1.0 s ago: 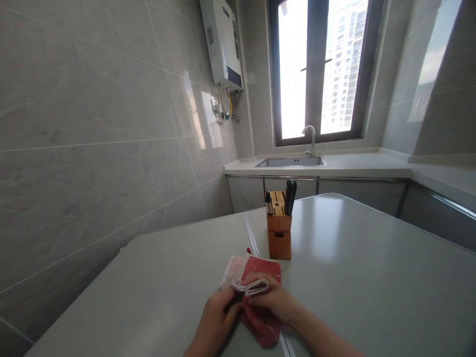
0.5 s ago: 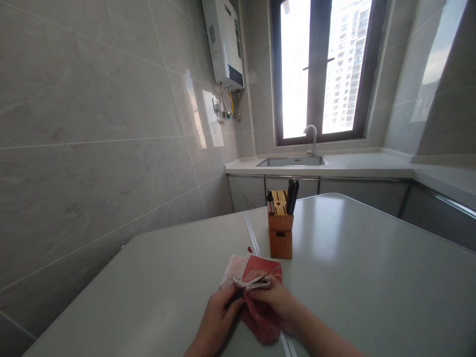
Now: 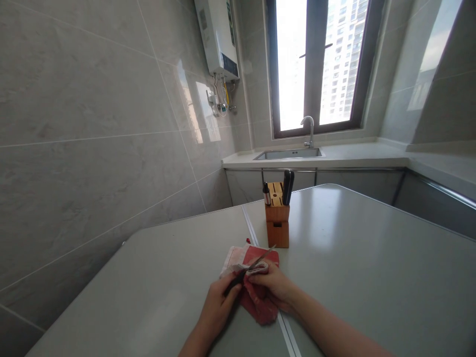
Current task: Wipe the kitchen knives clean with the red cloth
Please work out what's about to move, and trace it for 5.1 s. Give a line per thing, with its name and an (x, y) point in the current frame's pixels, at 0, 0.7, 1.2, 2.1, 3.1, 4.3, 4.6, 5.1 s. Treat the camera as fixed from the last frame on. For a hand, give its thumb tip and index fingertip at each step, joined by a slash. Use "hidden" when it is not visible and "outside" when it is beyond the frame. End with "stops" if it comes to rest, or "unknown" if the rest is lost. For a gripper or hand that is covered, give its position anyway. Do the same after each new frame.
small black-handled knife: (248, 268) (251, 266) (255, 257) (259, 254) (265, 257) (255, 262) (258, 256) (259, 254)
left hand: (240, 285)/(244, 272) (247, 285)/(252, 274) (231, 273)/(239, 305) (239, 279)/(240, 303) (238, 278)/(243, 299) (240, 279)/(234, 292) (246, 285)/(240, 292) (238, 278)/(241, 299)
right hand: (248, 281)/(250, 272) (246, 280)/(246, 274) (254, 263)/(251, 260) (251, 265)/(249, 263) (242, 287)/(241, 273) (250, 263)/(246, 264) (252, 260)/(249, 264) (253, 259)/(248, 262)

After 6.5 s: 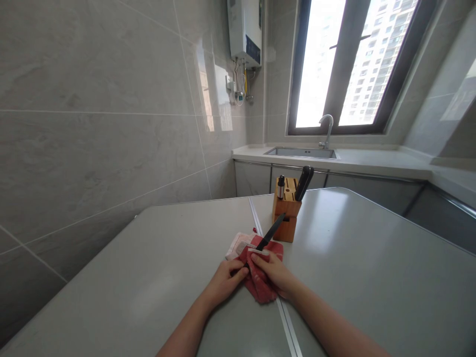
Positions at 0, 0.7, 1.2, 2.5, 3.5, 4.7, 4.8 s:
left hand: (249, 268)/(250, 280) (249, 268)/(249, 280) (248, 267)/(247, 279) (246, 265)/(244, 279) (242, 258)/(243, 278) stops
right hand: (253, 254)/(248, 253) (249, 264)/(248, 253) (251, 258)/(249, 252) (247, 269)/(246, 259) (255, 253)/(250, 255) (259, 245)/(253, 250) (259, 245)/(253, 249)

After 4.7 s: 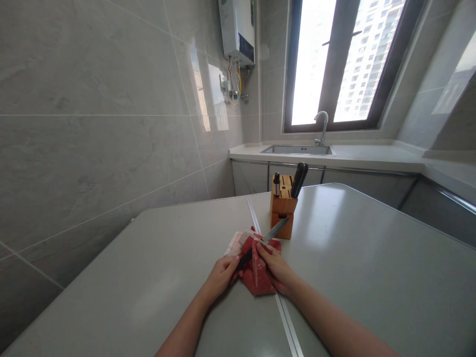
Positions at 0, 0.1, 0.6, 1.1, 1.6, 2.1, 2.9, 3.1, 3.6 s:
left hand: (239, 256)/(242, 276) (239, 256)/(241, 276) (238, 255)/(238, 275) (238, 256)/(244, 274) (238, 255)/(237, 274) (248, 268)/(245, 265) (246, 266)/(243, 264) (248, 267)/(244, 265) (248, 269)/(245, 268)

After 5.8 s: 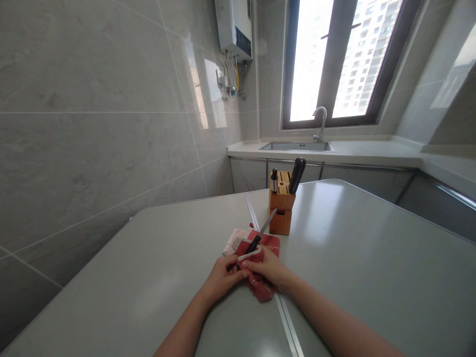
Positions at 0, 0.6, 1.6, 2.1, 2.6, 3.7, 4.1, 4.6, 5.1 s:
left hand: (249, 271)/(249, 268) (243, 260)/(245, 270) (245, 264)/(246, 275) (241, 261)/(242, 278) (238, 254)/(238, 280) (242, 258)/(240, 278) stops
right hand: (244, 263)/(242, 255) (244, 259)/(242, 253) (247, 254)/(246, 248) (243, 263)/(242, 255) (245, 258)/(244, 255) (254, 241)/(252, 243) (252, 244)/(248, 245) (249, 247)/(245, 246) (249, 248)/(245, 247)

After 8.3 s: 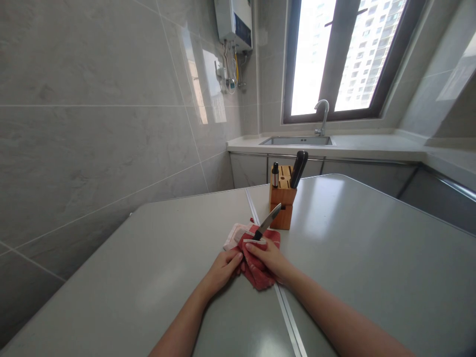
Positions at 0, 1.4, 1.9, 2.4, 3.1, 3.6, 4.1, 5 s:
right hand: (248, 244)/(245, 246) (247, 245)/(245, 248) (245, 253)/(242, 249) (243, 261)/(241, 255) (243, 258)/(242, 253) (246, 252)/(244, 249) (254, 238)/(251, 237) (258, 232)/(252, 234)

